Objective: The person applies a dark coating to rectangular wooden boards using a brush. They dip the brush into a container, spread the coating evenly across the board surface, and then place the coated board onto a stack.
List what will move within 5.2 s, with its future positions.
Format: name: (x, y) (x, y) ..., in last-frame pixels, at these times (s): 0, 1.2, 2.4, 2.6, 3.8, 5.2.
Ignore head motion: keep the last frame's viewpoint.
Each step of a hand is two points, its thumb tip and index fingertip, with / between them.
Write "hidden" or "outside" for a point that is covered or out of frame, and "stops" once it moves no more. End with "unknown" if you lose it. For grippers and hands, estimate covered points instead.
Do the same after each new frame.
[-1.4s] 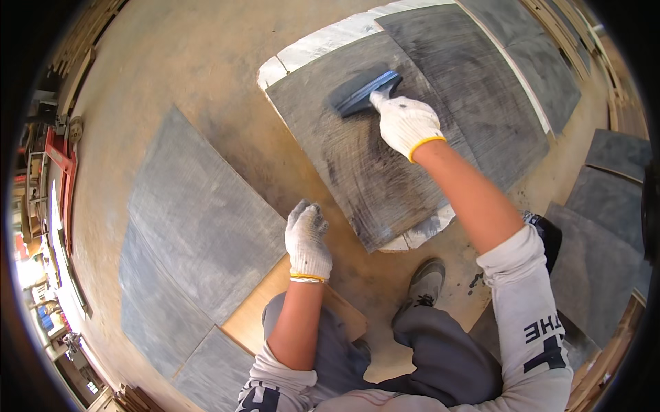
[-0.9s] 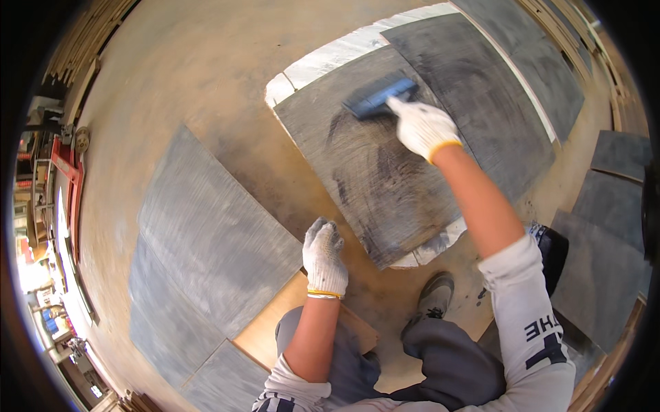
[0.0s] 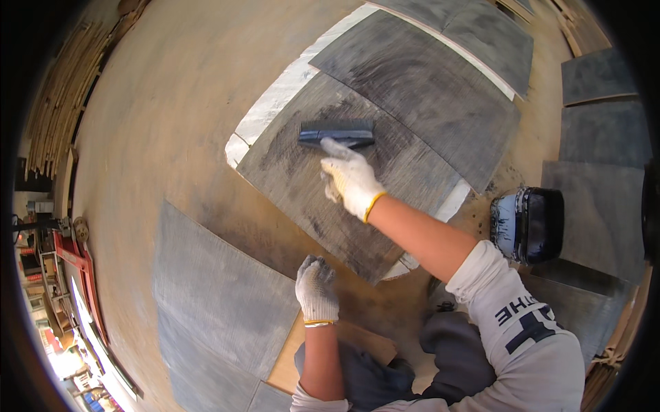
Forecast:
wide paint brush: (336, 135) (317, 114) (383, 225) (375, 212) (427, 211) (618, 259)
black square paint bucket: (529, 225) (529, 225) (529, 225) (529, 225) (529, 225) (549, 220)
left hand: (313, 264)/(310, 256) (306, 265)/(303, 256) (340, 264)/(341, 255) (331, 263)/(335, 255) (302, 255)/(324, 242) (524, 243)/(515, 240)
right hand: (323, 160)/(320, 147) (299, 134)/(296, 132) (381, 263)/(374, 261) (371, 249)/(363, 246) (426, 252)/(417, 242) (610, 312)/(617, 287)

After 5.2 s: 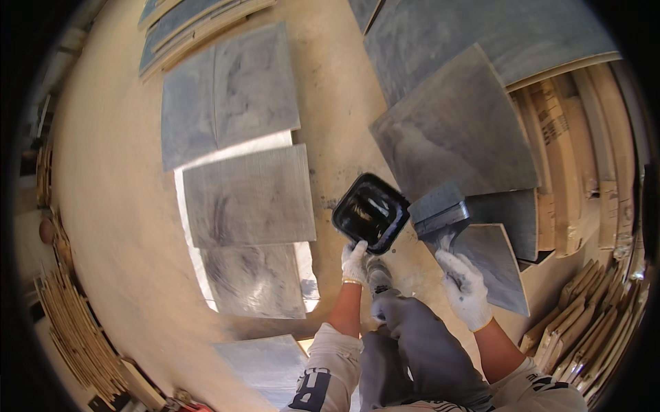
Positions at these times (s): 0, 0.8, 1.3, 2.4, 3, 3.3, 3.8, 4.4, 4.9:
black square paint bucket: (370, 213) (196, 14) outside hidden hidden hidden hidden hidden hidden
left hand: (365, 240)/(363, 236) (184, 40)/(199, 52) outside unknown
right hand: (450, 276)/(443, 256) outside unknown

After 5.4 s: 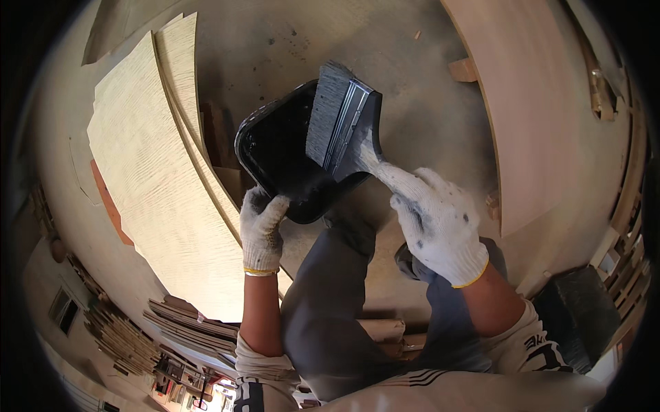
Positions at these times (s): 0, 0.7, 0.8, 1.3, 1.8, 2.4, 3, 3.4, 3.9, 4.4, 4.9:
wide paint brush: (348, 128) (291, 24) outside outside outside outside (379, 17) (355, 87) (351, 78) (348, 83) (345, 83)
black square paint bucket: (294, 152) (280, 135) (295, 125) (332, 81) (337, 77) (334, 120) (334, 97) (352, 78) stops
left hand: (283, 199)/(277, 185) (261, 194)/(266, 166) (277, 190)/(284, 159) (320, 166)/(320, 125) (323, 177)/(309, 126) (322, 183)/(315, 168) (329, 152)/(326, 131) (349, 123)/(345, 115) (360, 153)/(347, 134) (292, 248)/(280, 222) (292, 348)/(265, 323)
right hand: (406, 200)/(388, 166) (416, 99)/(395, 56) (448, 86)/(428, 35) (534, 77)/(526, 40) (521, 69)/(520, 35) (505, 59)/(492, 24) (439, 93)/(436, 48) (385, 101)/(377, 92) (364, 75)/(362, 67) (378, 87)/(378, 81) (363, 79)/(363, 75)

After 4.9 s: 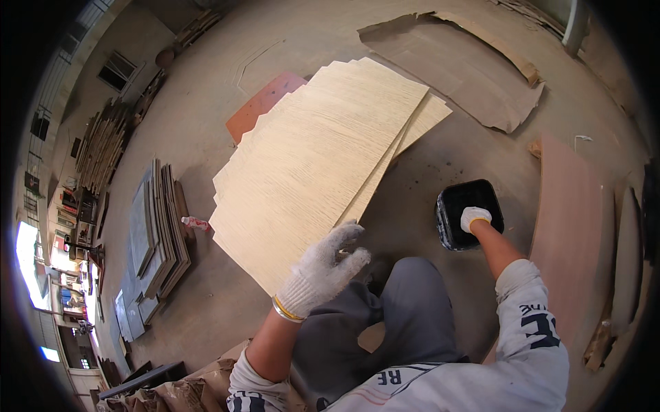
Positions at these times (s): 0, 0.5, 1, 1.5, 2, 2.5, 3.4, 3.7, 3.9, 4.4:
wide paint brush: (459, 216) (464, 215) (483, 205) (489, 202) (484, 195) (485, 208) (504, 199) (507, 196) (511, 197) (496, 199)
left hand: (365, 255)/(359, 232) (401, 228)/(387, 208) (361, 226)/(346, 209) (350, 237)/(336, 220) (337, 241)/(326, 225) (338, 247)/(327, 228) (336, 252)/(324, 231) (336, 251)/(325, 235) (336, 251)/(325, 235) (324, 249)/(314, 232)
right hand: (469, 222)/(470, 221) (479, 222)/(480, 220) (500, 218)/(495, 214) (516, 219)/(506, 219) (506, 216)/(500, 211) (485, 243)/(489, 228) (501, 239)/(502, 222) (506, 238)/(504, 221) (513, 236)/(506, 224) (500, 232)/(501, 221)

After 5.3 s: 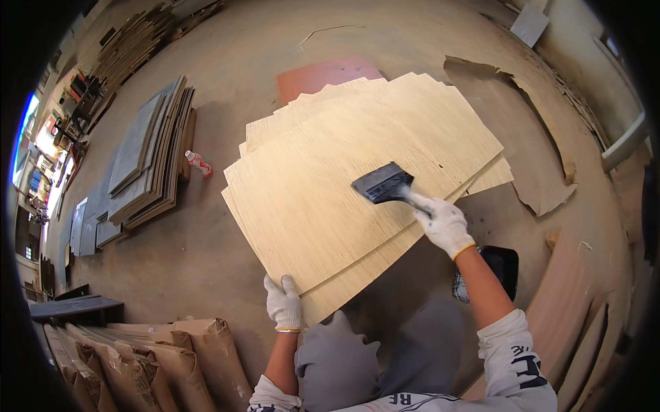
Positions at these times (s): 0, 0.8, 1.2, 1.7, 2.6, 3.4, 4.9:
wide paint brush: (387, 184) (389, 169) (353, 144) (326, 127) (278, 145) (338, 121) (275, 145)
left hand: (287, 278)/(269, 277) (298, 304)/(267, 286) (291, 301)/(268, 286) (294, 299)/(272, 284) (301, 294)/(275, 277) (301, 296)/(275, 279) (295, 299)/(275, 283)
right hand: (419, 213)/(412, 194) (413, 185)/(407, 172) (379, 155)/(371, 147) (351, 135)/(343, 131) (294, 152)/(296, 151) (349, 120)/(350, 118) (287, 158)/(290, 151)

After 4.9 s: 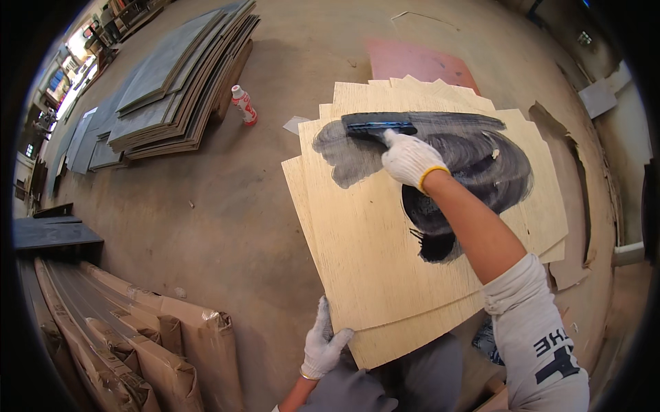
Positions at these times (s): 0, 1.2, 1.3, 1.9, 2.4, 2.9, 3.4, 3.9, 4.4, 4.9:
wide paint brush: (379, 127) (345, 156) (350, 153) (337, 155) (353, 208) (365, 211) (344, 230) (364, 169) (354, 175) (372, 219)
left hand: (349, 330)/(322, 300) (353, 327)/(328, 297) (353, 326)/(327, 296) (350, 329)/(331, 299) (345, 328)/(344, 322) (331, 326)/(333, 320) (324, 331)/(326, 326) (326, 332)/(327, 326) (344, 332)/(338, 320) (336, 333)/(336, 322)
right hand: (393, 152)/(393, 142) (381, 166)/(366, 153) (391, 164)/(370, 150) (374, 157)/(358, 146) (392, 209)/(378, 201) (405, 214)/(388, 204) (385, 227)/(367, 222) (400, 173)/(382, 158) (390, 170)/(369, 159) (410, 219)/(395, 211)

